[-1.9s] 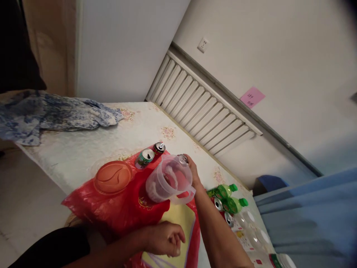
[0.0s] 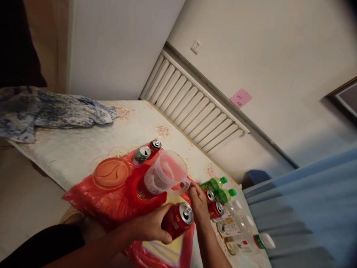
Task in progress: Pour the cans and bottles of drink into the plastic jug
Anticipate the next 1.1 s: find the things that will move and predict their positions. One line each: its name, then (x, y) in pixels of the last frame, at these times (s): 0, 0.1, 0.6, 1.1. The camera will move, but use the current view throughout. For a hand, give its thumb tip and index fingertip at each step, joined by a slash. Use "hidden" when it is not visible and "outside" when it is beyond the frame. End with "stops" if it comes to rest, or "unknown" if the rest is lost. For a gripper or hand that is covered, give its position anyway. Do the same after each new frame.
red drink can: (178, 220) (177, 223) (174, 222) (167, 188)
translucent plastic jug: (165, 173) (165, 173) (175, 165) (206, 179)
left hand: (169, 245)/(182, 210) (168, 248)/(180, 215) (161, 250)/(175, 217) (161, 204)/(168, 183)
right hand: (191, 185)/(184, 182) (187, 182)/(179, 189) (197, 164)/(199, 176) (234, 168)/(240, 183)

